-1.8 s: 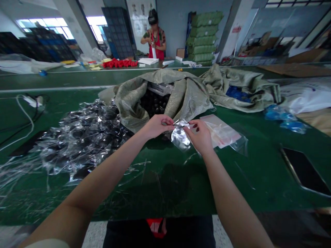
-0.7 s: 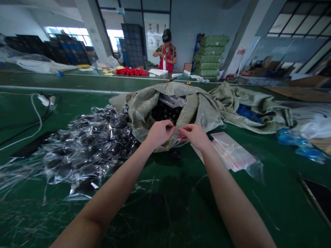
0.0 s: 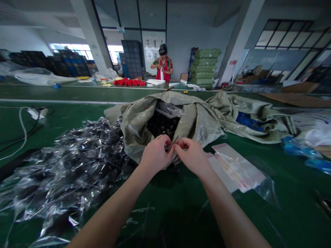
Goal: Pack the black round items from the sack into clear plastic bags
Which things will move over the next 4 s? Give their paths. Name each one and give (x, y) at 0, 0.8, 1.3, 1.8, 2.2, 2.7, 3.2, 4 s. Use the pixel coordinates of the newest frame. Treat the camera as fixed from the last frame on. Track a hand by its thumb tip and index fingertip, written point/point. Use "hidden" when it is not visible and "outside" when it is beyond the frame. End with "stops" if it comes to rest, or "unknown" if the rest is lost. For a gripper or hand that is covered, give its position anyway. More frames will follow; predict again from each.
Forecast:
clear plastic bag: (173, 152) (174, 153) (170, 145) (173, 148) (160, 142) (162, 148) (163, 153) (165, 154)
black round item: (175, 169) (175, 169) (175, 169) (175, 169) (175, 169) (171, 143) (172, 146) (171, 146)
left hand: (172, 146)/(170, 146) (166, 143)/(162, 151) (165, 139)/(160, 149) (165, 144)/(162, 152) (155, 138)/(152, 140) (160, 143)/(158, 143) (161, 144)/(159, 147) (164, 139)/(160, 145)
right hand: (177, 146)/(181, 152) (183, 146)/(186, 153) (179, 149)/(183, 154) (183, 146)/(187, 152) (176, 174)/(178, 166) (173, 147)/(171, 145) (171, 152)/(173, 144) (168, 151)/(169, 142)

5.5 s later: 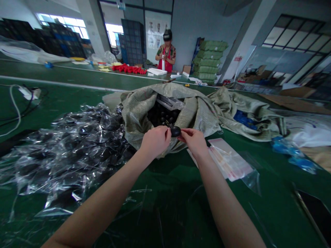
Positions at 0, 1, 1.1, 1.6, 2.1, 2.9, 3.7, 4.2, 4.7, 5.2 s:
clear plastic bag: (171, 140) (175, 140) (175, 140) (175, 140) (178, 141) (176, 141) (174, 139) (176, 140) stops
black round item: (175, 132) (178, 132) (178, 132) (177, 134) (179, 135) (177, 136) (176, 133) (176, 137) (175, 138) (176, 140)
right hand: (179, 131)/(179, 131) (186, 128)/(184, 131) (186, 128)/(184, 130) (184, 131)/(181, 127) (186, 127)/(186, 131) (185, 130)/(184, 131) (180, 134)/(179, 130) (182, 133)/(178, 132) (187, 131)/(188, 129) (188, 133)/(188, 129)

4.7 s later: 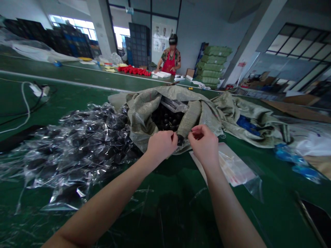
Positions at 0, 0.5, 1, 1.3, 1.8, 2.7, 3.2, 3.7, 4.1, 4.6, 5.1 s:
clear plastic bag: (182, 143) (182, 144) (181, 147) (180, 148) (176, 150) (180, 154) (195, 148) (201, 153) (192, 151) stops
black round item: (180, 140) (180, 142) (179, 150) (178, 150) (174, 147) (180, 154) (194, 153) (203, 156) (194, 152) stops
left hand: (175, 134)/(172, 141) (175, 131)/(173, 140) (178, 139)/(172, 138) (179, 136)/(177, 141) (174, 134)/(173, 138) (172, 137)/(171, 142) (186, 156)/(181, 157) (199, 156)/(194, 153) (195, 147)/(188, 148) (193, 152)/(190, 148) (192, 160)/(190, 149)
right hand: (191, 134)/(193, 132) (192, 135)/(193, 132) (190, 140)/(189, 136) (192, 137)/(193, 134) (180, 152)/(181, 149) (190, 154)/(189, 156) (207, 153)/(205, 155) (211, 151)/(209, 154) (199, 158)/(199, 159) (202, 160)/(201, 159) (203, 151)/(202, 152)

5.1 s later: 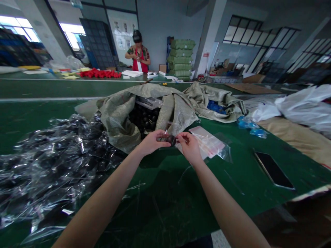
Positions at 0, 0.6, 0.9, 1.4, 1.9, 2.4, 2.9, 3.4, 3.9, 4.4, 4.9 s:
clear plastic bag: (169, 139) (168, 140) (167, 139) (167, 140) (169, 141) (171, 139) (172, 136) (170, 145) (168, 143) (163, 138) (161, 139)
black round item: (171, 140) (170, 141) (170, 139) (170, 141) (170, 140) (173, 139) (171, 140) (171, 144) (167, 144) (163, 139) (160, 139)
left hand: (171, 146)/(169, 137) (171, 148)/(169, 137) (170, 146)/(166, 137) (170, 146)/(166, 140) (172, 146)/(168, 139) (170, 144)/(170, 141) (168, 138)/(164, 141) (168, 142)/(163, 144) (166, 137)/(166, 139) (159, 130)/(161, 132) (155, 132)/(157, 132)
right hand: (178, 135)/(178, 137) (180, 135)/(180, 136) (179, 134)/(182, 131) (181, 133)/(182, 132) (173, 140)/(174, 143) (176, 137)/(175, 141) (185, 129)/(184, 130) (177, 138)/(178, 140) (176, 139)/(176, 141) (173, 138)/(173, 140) (169, 132)/(169, 136)

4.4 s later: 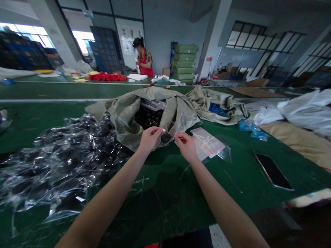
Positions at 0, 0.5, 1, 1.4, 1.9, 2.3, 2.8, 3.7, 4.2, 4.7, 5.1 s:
clear plastic bag: (166, 137) (163, 138) (161, 141) (161, 146) (161, 151) (161, 156) (162, 155) (167, 156) (168, 156) (168, 152) (163, 155)
black round item: (165, 138) (163, 138) (160, 141) (162, 147) (162, 152) (162, 157) (163, 158) (166, 159) (167, 159) (166, 153) (163, 158)
left hand: (162, 129)/(164, 131) (159, 131)/(160, 131) (151, 133)/(154, 135) (151, 139)/(152, 140) (154, 146)/(155, 148) (157, 150)/(155, 152) (155, 143)/(155, 145) (170, 146)/(170, 147) (169, 145)/(170, 146) (136, 130)/(134, 134) (160, 156)/(158, 154)
right hand: (175, 137)/(175, 139) (171, 131)/(171, 135) (169, 137)/(169, 140) (171, 142)/(172, 144) (170, 144)/(171, 144) (168, 146)/(168, 148) (170, 148)/(169, 149) (172, 147)/(170, 148) (172, 147)/(170, 148) (174, 143)/(174, 144) (171, 145)/(172, 146)

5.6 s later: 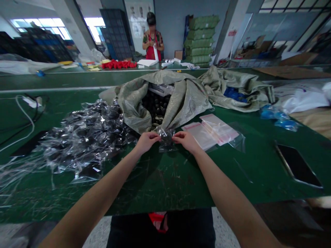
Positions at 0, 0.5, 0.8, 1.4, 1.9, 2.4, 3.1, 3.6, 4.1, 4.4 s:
left hand: (161, 137)/(161, 139) (159, 137)/(158, 138) (156, 129)/(155, 139) (163, 140)/(161, 143) (162, 139)/(162, 143) (164, 140)/(163, 143) (161, 138)/(161, 142) (162, 142)/(162, 142) (161, 140)/(161, 141) (161, 138)/(162, 139)
right hand: (172, 138)/(173, 137) (173, 136)/(173, 137) (174, 136)/(173, 136) (174, 136)/(174, 134) (178, 127)/(176, 136) (175, 130)/(176, 137) (176, 134)/(176, 135) (175, 137)/(176, 136) (176, 135)/(176, 135) (176, 134)/(176, 134)

